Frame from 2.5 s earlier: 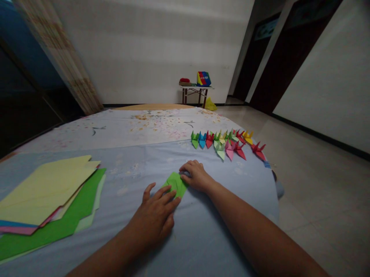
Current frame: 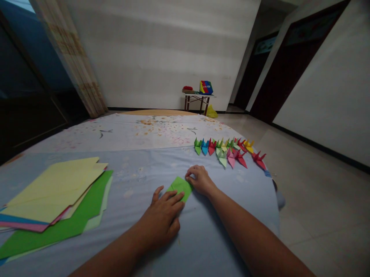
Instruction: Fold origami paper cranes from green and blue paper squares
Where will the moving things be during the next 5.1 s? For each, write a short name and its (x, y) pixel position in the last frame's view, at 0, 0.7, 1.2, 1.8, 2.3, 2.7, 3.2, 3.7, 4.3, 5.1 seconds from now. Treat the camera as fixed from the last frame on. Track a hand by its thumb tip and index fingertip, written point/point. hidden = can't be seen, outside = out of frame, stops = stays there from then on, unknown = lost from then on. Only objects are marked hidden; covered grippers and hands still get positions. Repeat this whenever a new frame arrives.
left hand: (175, 220)/(188, 208) (177, 220)/(187, 209) (176, 220)/(186, 209) (176, 220)/(186, 209) (174, 220)/(187, 208) (172, 219)/(187, 207) (180, 219)/(187, 208) (180, 213)/(188, 209) (179, 211)/(187, 207) (180, 210)/(188, 206)

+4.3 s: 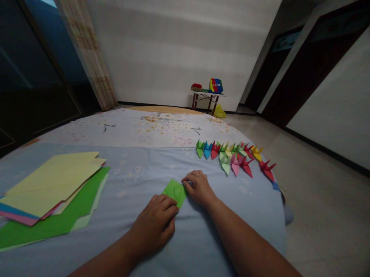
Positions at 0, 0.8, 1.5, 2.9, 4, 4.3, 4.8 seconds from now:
green folded origami paper: (175, 192) (176, 193) (172, 196) (175, 197) (179, 201) stops
left hand: (172, 220)/(181, 217) (172, 220)/(182, 217) (167, 189)/(168, 184) (172, 186)/(173, 182) (174, 189)/(176, 188) (173, 184)/(176, 190) (178, 193)/(176, 186)
right hand: (185, 183)/(182, 184) (184, 183)/(182, 184) (180, 190)/(180, 186) (180, 187)/(178, 182) (183, 190)/(181, 188) stops

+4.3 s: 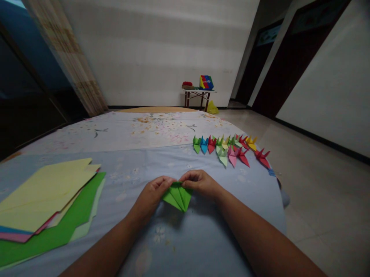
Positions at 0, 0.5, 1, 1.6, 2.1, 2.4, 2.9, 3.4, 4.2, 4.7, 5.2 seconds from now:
left hand: (173, 180)/(176, 186) (178, 188)/(176, 183) (179, 189)/(180, 188) (176, 184)/(178, 185) (178, 184)/(178, 189) (176, 184)/(175, 189) (173, 182)/(172, 187) (173, 182)/(173, 186) (173, 182)/(173, 178) (178, 189)/(178, 186) (170, 189)/(178, 183)
right hand: (182, 186)/(180, 184) (183, 184)/(178, 180) (182, 185)/(183, 185) (180, 182)/(181, 183) (177, 183)/(180, 186) (180, 181)/(181, 185) (178, 184)/(178, 184) (181, 181)/(180, 185) (182, 179)/(179, 177) stops

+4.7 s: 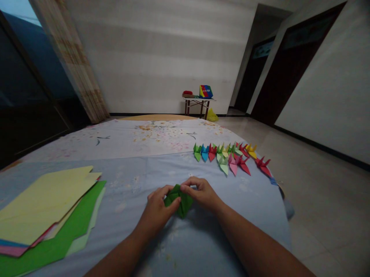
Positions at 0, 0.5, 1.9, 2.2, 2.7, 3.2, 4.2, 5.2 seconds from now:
green folded origami paper: (180, 200) (179, 200) (172, 191) (173, 192) (176, 192) (178, 190) (179, 198) (173, 200)
left hand: (179, 199)/(179, 195) (171, 198)/(180, 192) (167, 184)/(166, 179) (167, 186)/(170, 181) (169, 185)/(174, 181) (176, 193)/(175, 180) (173, 196)/(175, 188) (176, 188)/(175, 188)
right hand: (181, 188)/(181, 191) (181, 187)/(180, 188) (182, 199)/(177, 188) (182, 195)/(179, 193) (184, 191)/(185, 189) (187, 185)/(188, 187) (188, 188)/(184, 187) (180, 193)/(182, 193)

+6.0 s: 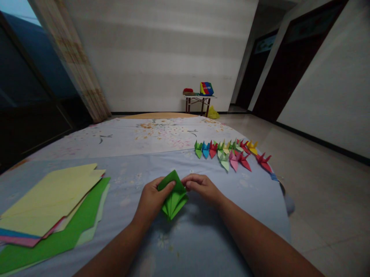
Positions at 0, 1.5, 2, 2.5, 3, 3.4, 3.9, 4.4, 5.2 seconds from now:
green folded origami paper: (173, 195) (184, 191) stops
left hand: (176, 183)/(175, 185) (185, 200)/(190, 197) (186, 202)/(189, 198) (185, 203)/(187, 197) (187, 207)/(190, 201) (189, 207)/(192, 203) stops
right hand: (186, 184)/(181, 185) (195, 178)/(186, 173) (190, 180)/(184, 182) (185, 183)/(180, 181) (184, 185)/(179, 173) (182, 182)/(181, 179) (181, 180)/(182, 182) (181, 177)/(181, 178) (181, 171)/(180, 174)

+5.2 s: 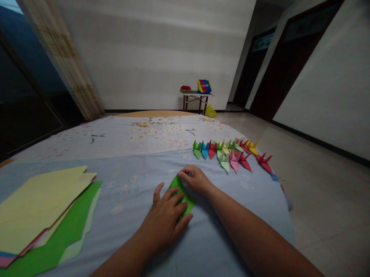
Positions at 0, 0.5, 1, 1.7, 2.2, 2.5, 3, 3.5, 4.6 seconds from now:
green folded origami paper: (182, 195) (182, 199) (178, 193) (174, 197) (171, 198) (171, 199) (177, 192) (177, 198) (179, 201)
left hand: (191, 215)/(191, 209) (180, 202)/(187, 193) (169, 187)/(173, 180) (166, 191)/(166, 192) (165, 189)/(164, 193) (166, 190)/(164, 197) (166, 183)/(169, 179) (172, 191)/(169, 186) (173, 202)/(178, 198)
right hand: (179, 173)/(179, 177) (182, 186)/(183, 186) (180, 183)/(184, 182) (176, 185)/(178, 184) (174, 188)/(175, 187) (173, 188)/(175, 187) (179, 178)/(181, 179) (176, 187)/(177, 186) (180, 203)/(177, 190)

